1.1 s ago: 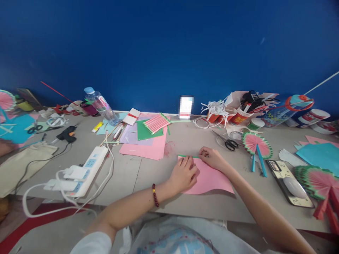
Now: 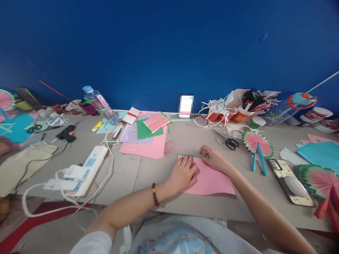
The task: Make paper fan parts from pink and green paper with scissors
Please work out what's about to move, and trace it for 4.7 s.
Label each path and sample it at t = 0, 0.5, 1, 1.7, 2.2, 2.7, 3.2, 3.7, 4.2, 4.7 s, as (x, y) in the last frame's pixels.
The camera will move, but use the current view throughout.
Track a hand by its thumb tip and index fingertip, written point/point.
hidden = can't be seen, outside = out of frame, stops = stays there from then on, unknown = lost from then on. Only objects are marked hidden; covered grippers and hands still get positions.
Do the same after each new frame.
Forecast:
left hand: (195, 175)/(195, 166) (195, 174)/(195, 166) (195, 175)/(195, 166) (200, 176)/(202, 166) (203, 175)/(203, 166) (204, 175)/(203, 164) (205, 175)/(203, 162) (207, 178)/(213, 164) (206, 176)/(209, 165) (206, 175)/(206, 163)
right hand: (203, 157)/(200, 154) (203, 157)/(201, 155) (203, 157)/(201, 156) (203, 157)/(201, 155) (202, 156)/(203, 153) (210, 144)/(211, 144) (213, 162)/(208, 160) (209, 187)/(200, 181) (214, 175)/(209, 168) (210, 168)/(204, 158)

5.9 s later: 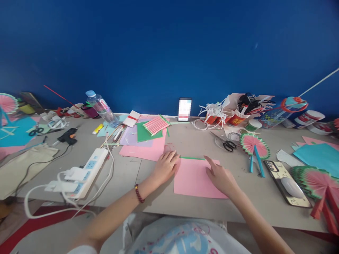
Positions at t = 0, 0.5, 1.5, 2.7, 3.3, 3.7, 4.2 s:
pink paper sheet: (199, 178) (198, 176) (199, 176) (195, 176) (194, 175) stops
green paper strip: (190, 158) (189, 158) (189, 157) (184, 156) (181, 158) stops
green paper strip: hidden hidden hidden hidden (167, 126) (169, 123) (207, 163)
left hand: (175, 163)/(179, 156) (174, 164)/(178, 160) (174, 164)/(178, 160) (203, 183)/(211, 180) (205, 181)/(211, 179) (204, 185)/(210, 180) (207, 179)/(209, 172)
right hand: (209, 168)/(204, 157) (194, 167)/(189, 158) (198, 167)/(192, 158) (179, 137)/(175, 138) (164, 132)/(160, 133) (175, 121)/(175, 120) (216, 159)/(219, 158)

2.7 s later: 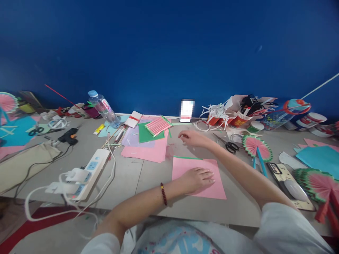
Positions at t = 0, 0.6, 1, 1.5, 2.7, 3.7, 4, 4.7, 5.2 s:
pink paper sheet: (198, 178) (197, 177) (197, 177) (195, 179) (195, 179) (195, 179) (194, 178) (188, 176) (189, 178)
green paper strip: hidden (169, 127) (172, 124) (210, 165) (207, 185) (209, 176) (212, 176) (214, 160) (215, 164)
left hand: (207, 185)/(215, 182) (208, 183)/(214, 181) (208, 187)/(213, 182) (211, 181)/(212, 174) (216, 195)/(212, 173) (209, 175)/(206, 179) (212, 182)/(209, 176) (211, 200)/(212, 184) (211, 200)/(210, 185)
right hand: (182, 138)/(178, 139) (166, 133)/(162, 134) (178, 122)/(178, 121) (220, 161)/(222, 160) (221, 170)/(222, 169) (209, 179)/(206, 177) (213, 176)/(214, 180) (218, 161)/(214, 161) (214, 163)/(215, 166)

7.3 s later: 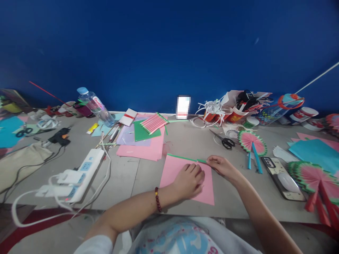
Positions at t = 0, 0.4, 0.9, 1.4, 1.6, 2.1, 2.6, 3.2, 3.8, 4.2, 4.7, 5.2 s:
right hand: (205, 161)/(208, 164) (204, 162)/(207, 165) (206, 162)/(207, 165) (206, 162)/(207, 165) (206, 162)/(207, 165) (205, 162)/(207, 165) (205, 161)/(207, 165) (211, 162)/(214, 167) stops

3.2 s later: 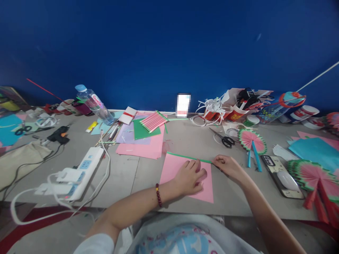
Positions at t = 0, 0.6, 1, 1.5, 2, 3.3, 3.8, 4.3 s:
pink paper sheet: (187, 177) (187, 177) (187, 177) (187, 177) (187, 177) (183, 176) (166, 155) (176, 161)
green paper strip: (209, 162) (209, 162) (209, 162) (208, 162) (208, 162) (203, 153) hidden hidden
left hand: (201, 185)/(203, 172) (202, 185)/(203, 172) (205, 187)/(203, 172) (205, 187)/(203, 172) (204, 187)/(203, 171) (200, 154)/(197, 157) unknown
right hand: (211, 160)/(214, 165) (211, 161)/(214, 165) (211, 161)/(215, 166) (211, 161)/(214, 166) (212, 162)/(215, 166) (204, 152)/(207, 153) (196, 144)/(195, 143) (199, 141)/(195, 141)

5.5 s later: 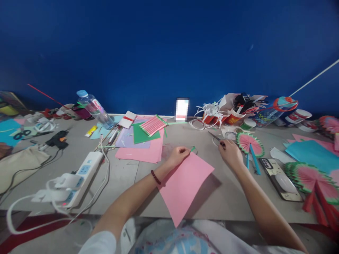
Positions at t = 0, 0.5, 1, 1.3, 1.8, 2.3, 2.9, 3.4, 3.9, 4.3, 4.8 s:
pink paper sheet: (184, 184) (186, 186) (186, 186) (185, 186) (181, 180) (183, 183) (184, 187) (184, 189) (182, 184) (184, 173) (183, 159)
green paper strip: hidden hidden hidden hidden hidden hidden hidden hidden (166, 165) (189, 157) (193, 148)
green paper strip: (194, 149) (193, 148) (193, 147) (190, 148) (190, 150) (192, 149) (196, 153) (198, 152) (200, 157) (216, 188) (195, 172)
black-handled scissors: (220, 142) (224, 142) (221, 144) (207, 163) (209, 168) (210, 161) (212, 152) stops
left hand: (192, 150)/(189, 156) (190, 153)/(190, 156) (190, 154)/(190, 155) (188, 153)/(189, 154) (190, 153)/(189, 154) (189, 152)/(191, 151) (190, 156)/(191, 157) (194, 159)/(193, 158) (191, 177)/(191, 173) (186, 181)/(186, 169) (190, 168)/(188, 155)
right hand: (219, 146)/(216, 144) (225, 145)/(225, 144) (218, 146)/(220, 147) (206, 165)/(208, 170) (203, 169)/(205, 171) (208, 164)/(211, 166) (210, 156)/(209, 156) (206, 172)/(197, 169) (201, 186)/(196, 173) (194, 200)/(191, 184) (194, 160)/(189, 161)

